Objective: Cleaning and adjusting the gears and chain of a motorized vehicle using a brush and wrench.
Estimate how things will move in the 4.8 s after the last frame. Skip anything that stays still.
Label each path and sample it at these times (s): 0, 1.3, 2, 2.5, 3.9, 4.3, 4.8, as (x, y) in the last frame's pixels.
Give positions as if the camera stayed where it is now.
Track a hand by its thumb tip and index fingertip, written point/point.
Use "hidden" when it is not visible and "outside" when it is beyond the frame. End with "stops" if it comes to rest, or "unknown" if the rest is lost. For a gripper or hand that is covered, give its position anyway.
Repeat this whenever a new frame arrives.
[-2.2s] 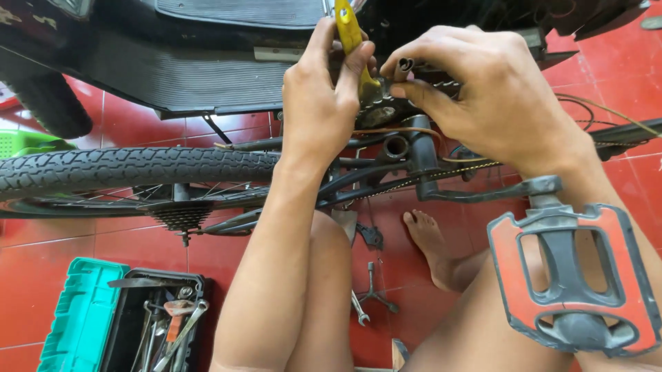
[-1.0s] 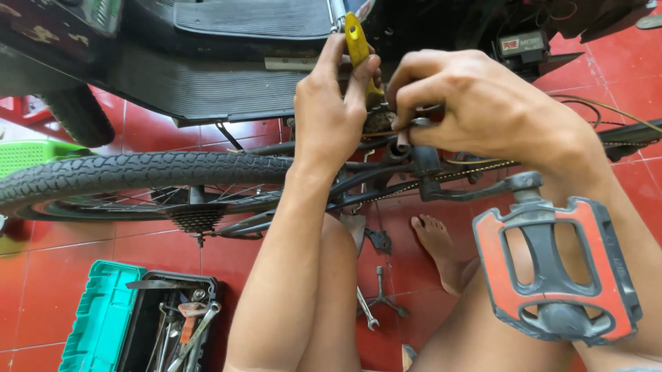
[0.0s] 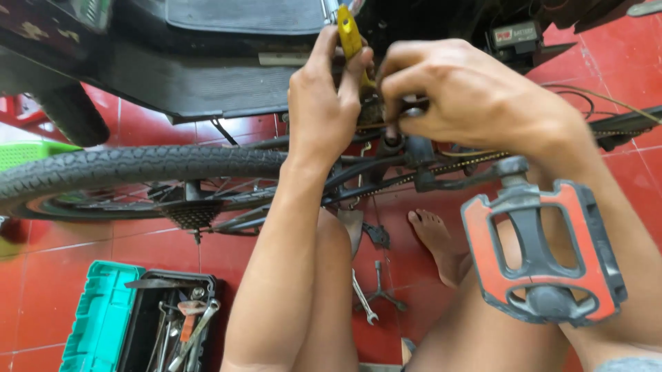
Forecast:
yellow-handled brush: (353, 45) (359, 41) (359, 43) (358, 42) (358, 33) (377, 39) (372, 39)
small brownish roll of sandpaper: (391, 129) (404, 104) (412, 113) (410, 118) (465, 28) (462, 28) (442, 89)
left hand: (366, 58)/(352, 36) (375, 52)/(370, 39) (375, 53)/(367, 41) (373, 54)/(368, 39) (367, 35)/(361, 12) (393, 51)/(389, 37) (386, 50)/(379, 37)
right hand: (407, 125)/(398, 120) (415, 95)/(400, 86) (428, 108)/(417, 101) (422, 111)/(413, 106) (478, 19)/outside (466, 41)/(467, 20) (443, 103)/(432, 85)

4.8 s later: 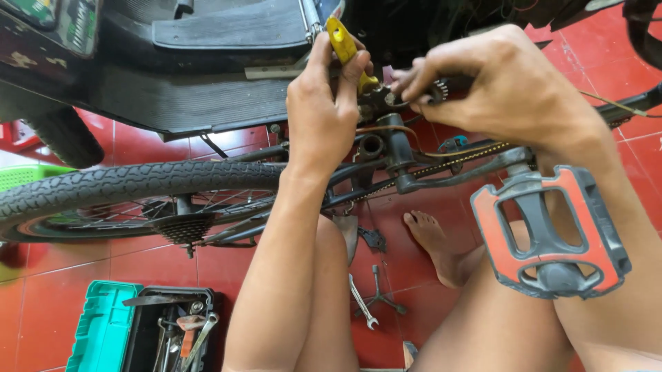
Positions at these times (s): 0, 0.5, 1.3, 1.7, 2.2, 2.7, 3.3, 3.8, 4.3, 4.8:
small brownish roll of sandpaper: (418, 95) (406, 104) (399, 91) (404, 102) (400, 104) (406, 96) (438, 86) (430, 66) (418, 87) (415, 91)
right hand: (420, 108)/(408, 92) (415, 117)/(401, 101) (415, 113)/(401, 95) (426, 121)/(412, 108) (415, 112)/(401, 102) (417, 110)/(406, 101) (430, 106)/(426, 87) (420, 81)/(418, 60) (429, 109)/(419, 89) (434, 110)/(418, 95)

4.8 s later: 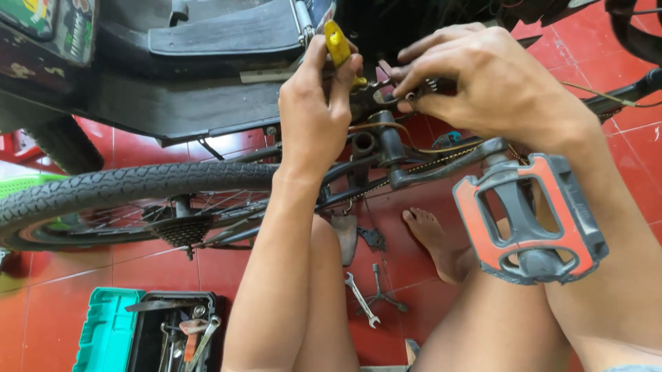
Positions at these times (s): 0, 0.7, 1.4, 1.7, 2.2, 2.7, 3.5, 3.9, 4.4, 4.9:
yellow-handled brush: (341, 53) (344, 55) (341, 54) (343, 53) (339, 53) (340, 53) (338, 55) (356, 54) (331, 52) (278, 49)
small brownish roll of sandpaper: (401, 88) (400, 96) (401, 96) (397, 96) (412, 102) (395, 71) (409, 162) (505, 45) (433, 26) (417, 37)
left hand: (356, 64)/(348, 52) (357, 65)/(347, 51) (355, 67)/(347, 53) (355, 68)/(344, 50) (354, 67)/(346, 55) (354, 64)/(343, 46) (353, 67)/(346, 48) (362, 56)/(358, 42) (353, 66)/(347, 57) (363, 82)/(354, 77)
right hand: (420, 105)/(404, 91) (409, 105)/(405, 93) (413, 113)/(408, 104) (406, 110)/(406, 101) (414, 123)/(398, 102) (402, 92)/(393, 78) (425, 167)/(412, 158) (505, 17)/(494, 10) (447, 55)/(443, 37) (417, 73)/(420, 57)

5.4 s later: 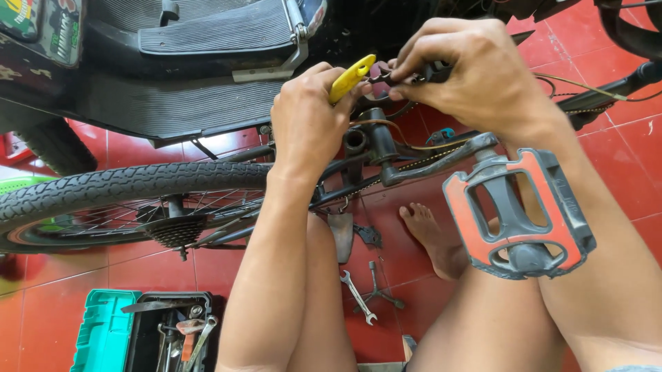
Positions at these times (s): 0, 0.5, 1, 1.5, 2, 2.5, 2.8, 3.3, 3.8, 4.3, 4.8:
small brownish roll of sandpaper: (393, 81) (401, 85) (392, 89) (398, 91) (391, 66) (487, 111) (474, 55) (385, 74) stops
bicycle crankset with orange and grey pedal: (518, 213) (518, 213) (518, 213) (511, 217) (526, 211) (499, 220) (490, 216) (468, 226) stops
left hand: (364, 87)/(350, 84) (368, 87)/(356, 85) (369, 90)/(356, 86) (365, 88)/(343, 94) (370, 88)/(361, 78) (367, 91)/(352, 91) (375, 88)/(367, 71) (369, 84)/(358, 77) stops
right hand: (394, 93)/(398, 76) (394, 95)/(406, 87) (391, 95)/(395, 82) (411, 107)/(402, 99) (414, 117)/(410, 109) (451, 115)/(464, 103) (445, 67)/(466, 54) (395, 86)/(395, 67) (396, 93)/(399, 84) (390, 86)/(399, 83) (387, 93)/(394, 85)

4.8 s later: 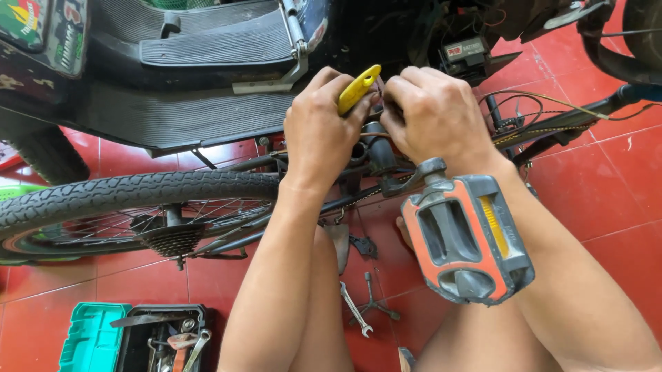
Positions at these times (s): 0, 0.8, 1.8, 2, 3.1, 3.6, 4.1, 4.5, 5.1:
yellow-handled brush: (356, 91) (361, 92) (355, 90) (341, 89) (356, 92) (353, 91) (347, 92) (341, 91) (334, 93)
small brownish roll of sandpaper: (383, 89) (382, 90) (401, 91) (406, 91) hidden hidden hidden hidden (403, 93)
bicycle crankset with orange and grey pedal: (467, 238) (474, 238) (469, 237) (428, 245) (430, 247) (427, 247) (421, 252) (413, 250) (379, 261)
left hand: (373, 98)/(361, 90) (365, 105)/(362, 93) (365, 102)/(367, 91) (352, 107)/(354, 95) (361, 104)/(354, 90) (360, 104)/(355, 91) (360, 103)/(353, 90) (360, 100)/(348, 91) (352, 109)/(344, 97)
right hand: (387, 106)/(394, 99) (390, 105)/(382, 83) (424, 146)/(407, 127) (423, 113)/(412, 90) (384, 108)/(374, 85) (381, 111)/(371, 81) (380, 109)/(369, 77) (375, 105)/(366, 75) (422, 114)/(410, 88)

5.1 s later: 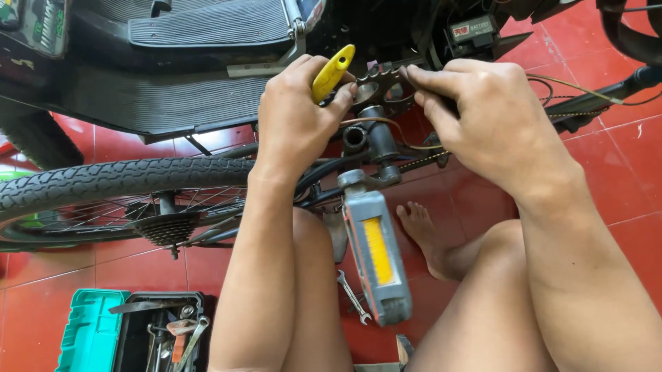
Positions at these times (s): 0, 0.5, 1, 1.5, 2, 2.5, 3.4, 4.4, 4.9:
yellow-handled brush: (330, 74) (341, 73) (353, 72) (351, 71) (351, 66) (348, 69) (325, 75) (336, 77) (339, 71)
small brownish roll of sandpaper: (404, 74) (362, 72) hidden hidden hidden hidden (417, 83) hidden hidden
bicycle crankset with orange and grey pedal: (375, 254) (380, 252) (393, 255) (388, 255) (389, 252) (387, 254) (330, 258) stops
left hand: (349, 92)/(342, 79) (352, 87)/(339, 72) (358, 89)/(348, 71) (358, 88)/(349, 74) (354, 86)/(348, 65) (358, 86)/(346, 71) (345, 95)/(339, 83) (346, 91)/(337, 79) (350, 88)/(340, 76)
right hand: (425, 98)/(412, 69) (381, 105)/(369, 67) (381, 96)/(370, 72) (384, 98)/(372, 63) (382, 94)/(371, 55) (381, 92)/(367, 59) (437, 114)/(420, 80) (365, 99)/(358, 60) (376, 106)/(366, 58)

